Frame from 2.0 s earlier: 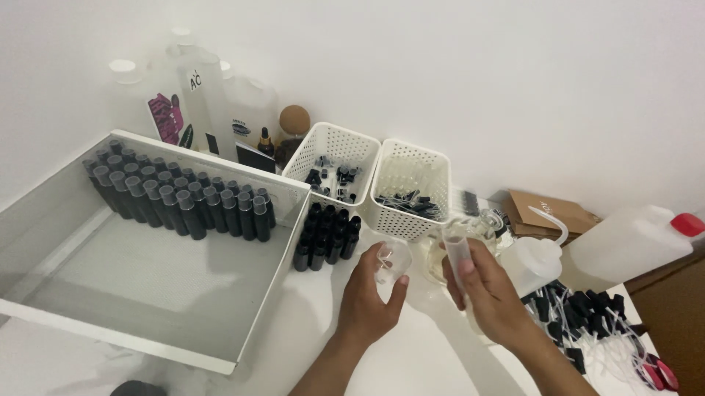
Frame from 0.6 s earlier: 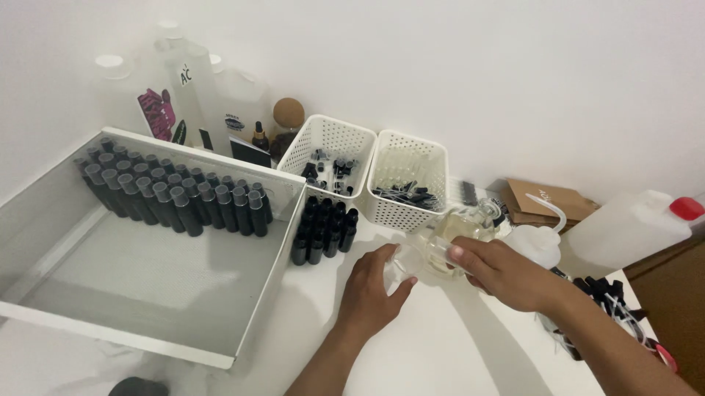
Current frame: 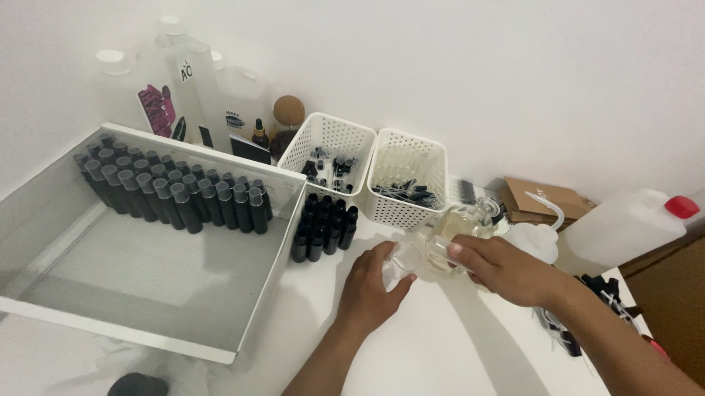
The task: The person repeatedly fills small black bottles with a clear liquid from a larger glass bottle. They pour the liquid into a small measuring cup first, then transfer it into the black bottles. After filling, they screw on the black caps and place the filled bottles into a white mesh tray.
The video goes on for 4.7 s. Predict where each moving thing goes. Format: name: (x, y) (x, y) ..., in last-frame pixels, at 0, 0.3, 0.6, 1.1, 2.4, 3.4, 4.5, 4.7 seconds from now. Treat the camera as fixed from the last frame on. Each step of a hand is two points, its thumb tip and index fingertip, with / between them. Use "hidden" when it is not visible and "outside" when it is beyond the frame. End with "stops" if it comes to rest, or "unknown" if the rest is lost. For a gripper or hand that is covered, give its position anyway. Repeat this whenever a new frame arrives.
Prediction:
clear plastic graduated cylinder: (460, 255) (461, 253) (461, 252) (459, 250) (457, 250) (448, 252) (433, 218) (430, 214)
right hand: (450, 246)/(472, 271) (453, 243)/(477, 267) (453, 242)/(478, 265) (449, 240)/(471, 265) (449, 242)/(465, 269) (437, 243)/(456, 270) (431, 210)/(454, 193) (432, 212)/(451, 187)

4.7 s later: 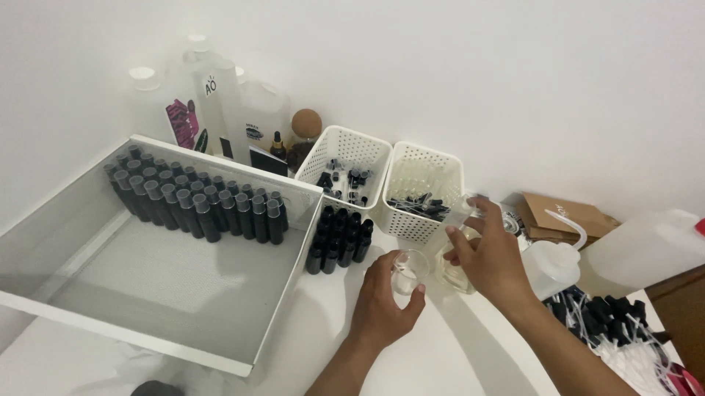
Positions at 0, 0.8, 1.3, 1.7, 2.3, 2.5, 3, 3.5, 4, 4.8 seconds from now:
small clear measuring cup: (408, 273) (439, 304) (450, 295) (450, 292) (447, 292) (443, 293) (447, 291) (490, 268) (458, 265) (448, 262)
small black bottle: (329, 261) (329, 261) (329, 258) (328, 256) (380, 278) (378, 276) (386, 280) (406, 273) stops
left hand: (419, 289)/(402, 253) (450, 322)/(437, 282) (362, 257)/(358, 248) (340, 255)/(339, 264) (398, 278)/(396, 277) (391, 276)/(388, 272) (399, 287)/(393, 260) (415, 282)/(410, 258) (414, 285)/(413, 255) (406, 279)/(408, 255)
right hand: (450, 229)/(470, 204) (446, 330)/(459, 288) (435, 305)/(449, 281) (436, 302)/(450, 276) (435, 303)/(445, 278) (434, 304)/(444, 276) (435, 304)/(450, 271) (480, 285)/(500, 249) (447, 283)/(458, 247) (443, 279)/(445, 236)

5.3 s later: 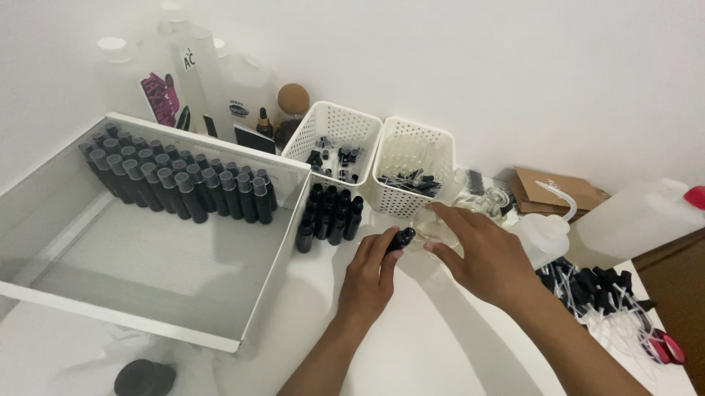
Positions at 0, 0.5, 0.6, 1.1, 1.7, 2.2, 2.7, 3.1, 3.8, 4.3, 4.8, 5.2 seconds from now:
small clear measuring cup: (434, 229) (431, 226) (431, 227) (428, 227) (428, 225) (427, 224) (426, 224) (425, 224) (423, 223) (418, 223) (415, 223) (428, 236)
small black bottle: (398, 242) (395, 241) (395, 241) (394, 241) (392, 240) (392, 239) (392, 239) (391, 240) (391, 239) (389, 239) (387, 241) (378, 235)
left hand: (395, 251)/(397, 228) (394, 249)/(393, 225) (394, 248)/(393, 225) (392, 248)/(391, 226) (391, 247)/(389, 225) (392, 247)/(390, 225) (391, 247)/(389, 225) (390, 246)/(389, 226) (388, 247)/(390, 227) (383, 249)/(388, 228) (383, 251)/(388, 229) (377, 245)/(376, 225)
right hand: (430, 246)/(432, 206) (434, 243)/(425, 202) (435, 243)/(425, 202) (432, 240)/(420, 199) (426, 236)/(413, 199) (426, 237)/(413, 202) (426, 237)/(410, 201) (426, 237)/(411, 201) (425, 235)/(408, 203) (448, 231)/(404, 206) (430, 222)/(395, 209) (432, 249)/(438, 217)

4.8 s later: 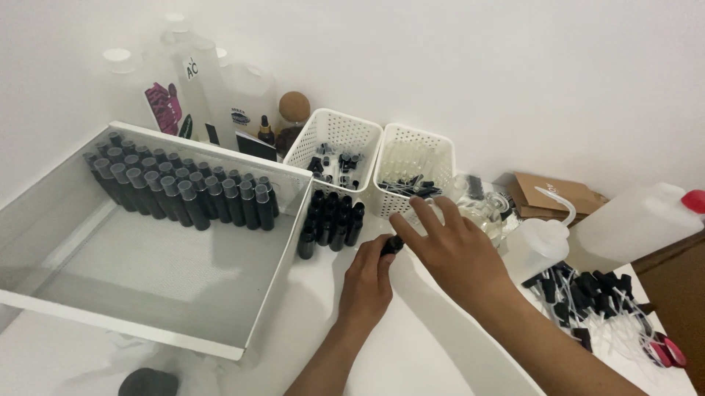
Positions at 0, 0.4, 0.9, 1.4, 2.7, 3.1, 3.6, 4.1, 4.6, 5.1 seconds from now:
small clear measuring cup: (419, 230) (433, 242) (498, 334) (488, 330) stops
small black bottle: (390, 247) (381, 242) (391, 244) (391, 246) (405, 255) (390, 255) (381, 262) (383, 257) stops
black spray pump cap with tube: hidden (585, 336) (585, 336) (593, 333) (438, 249) (405, 245) (388, 239) (391, 242) (392, 240) (396, 236)
left hand: (386, 257)/(391, 236) (380, 252)/(379, 232) (392, 256)/(386, 237) (397, 256)/(388, 238) (403, 264)/(403, 243) (387, 263)/(391, 244) (388, 260)/(387, 242) (386, 257)/(388, 245) (374, 254)/(384, 242) (383, 257)/(387, 235)
right hand: (433, 229)/(399, 216) (435, 256)/(440, 224) (493, 360)/(503, 318) (587, 335)/(587, 331) (440, 260)/(431, 237) (400, 241)/(409, 251) (380, 230)/(394, 235) (394, 229)/(402, 244) (389, 247)/(379, 238) (396, 249)/(381, 233)

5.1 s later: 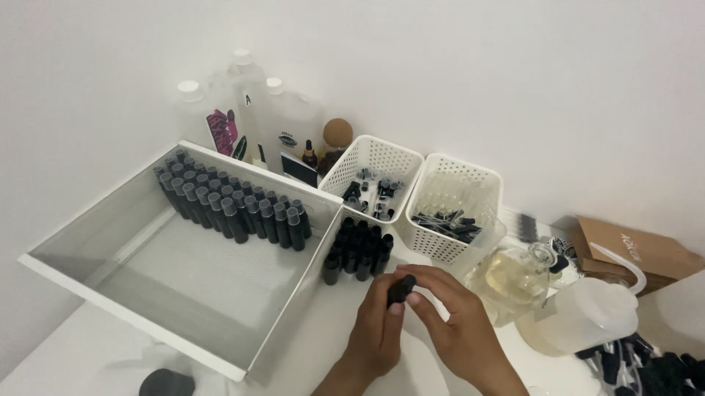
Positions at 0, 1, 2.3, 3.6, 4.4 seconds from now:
small black bottle: (395, 295) (416, 287) (448, 298) (437, 314) (436, 314)
black spray pump cap with tube: (407, 284) (436, 271) (448, 254) (428, 292) (437, 287)
small clear plastic overcap: hidden hidden hidden (413, 264) (448, 268)
left hand: (396, 301)/(406, 277) (423, 292)/(427, 271) (368, 175)/(372, 177) (471, 288)/(487, 267) (448, 251)/(484, 278)
right hand: (410, 295)/(398, 274) (422, 279)/(414, 268) (457, 266)/(435, 246) (453, 277)/(422, 314) (454, 274)/(422, 308)

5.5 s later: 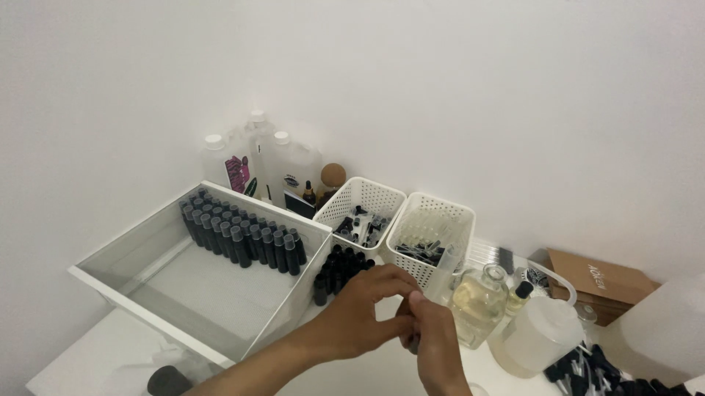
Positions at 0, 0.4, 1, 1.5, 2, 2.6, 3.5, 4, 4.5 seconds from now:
clear plastic graduated cylinder: (439, 279) (439, 279) (439, 279) (439, 279) (439, 279) (426, 299) (425, 298) (429, 299) (436, 300)
small black bottle: (411, 331) (260, 243) (242, 252) (252, 255) stops
small clear plastic overcap: (300, 238) (270, 225) (238, 225) (247, 233) stops
glass bottle of pale yellow liquid: (478, 305) (478, 305) (478, 305) (478, 305) (478, 305) (474, 305) (469, 330) (509, 318) (500, 330)
left hand: (414, 317)/(418, 305) (276, 234)/(277, 224) (247, 246)/(245, 239) (247, 242)/(245, 228) (422, 322)/(418, 299) (419, 337)/(409, 320) (413, 335)/(407, 312) (419, 335)/(409, 309) (426, 340)/(412, 315)
right hand: (416, 295)/(406, 329) (484, 284)/(423, 266) (542, 282)/(478, 265) (599, 280)/(546, 267) (488, 308)/(519, 283) (456, 314)/(493, 283) (437, 331)/(497, 308) (487, 329)/(531, 278) (472, 340)/(482, 277)

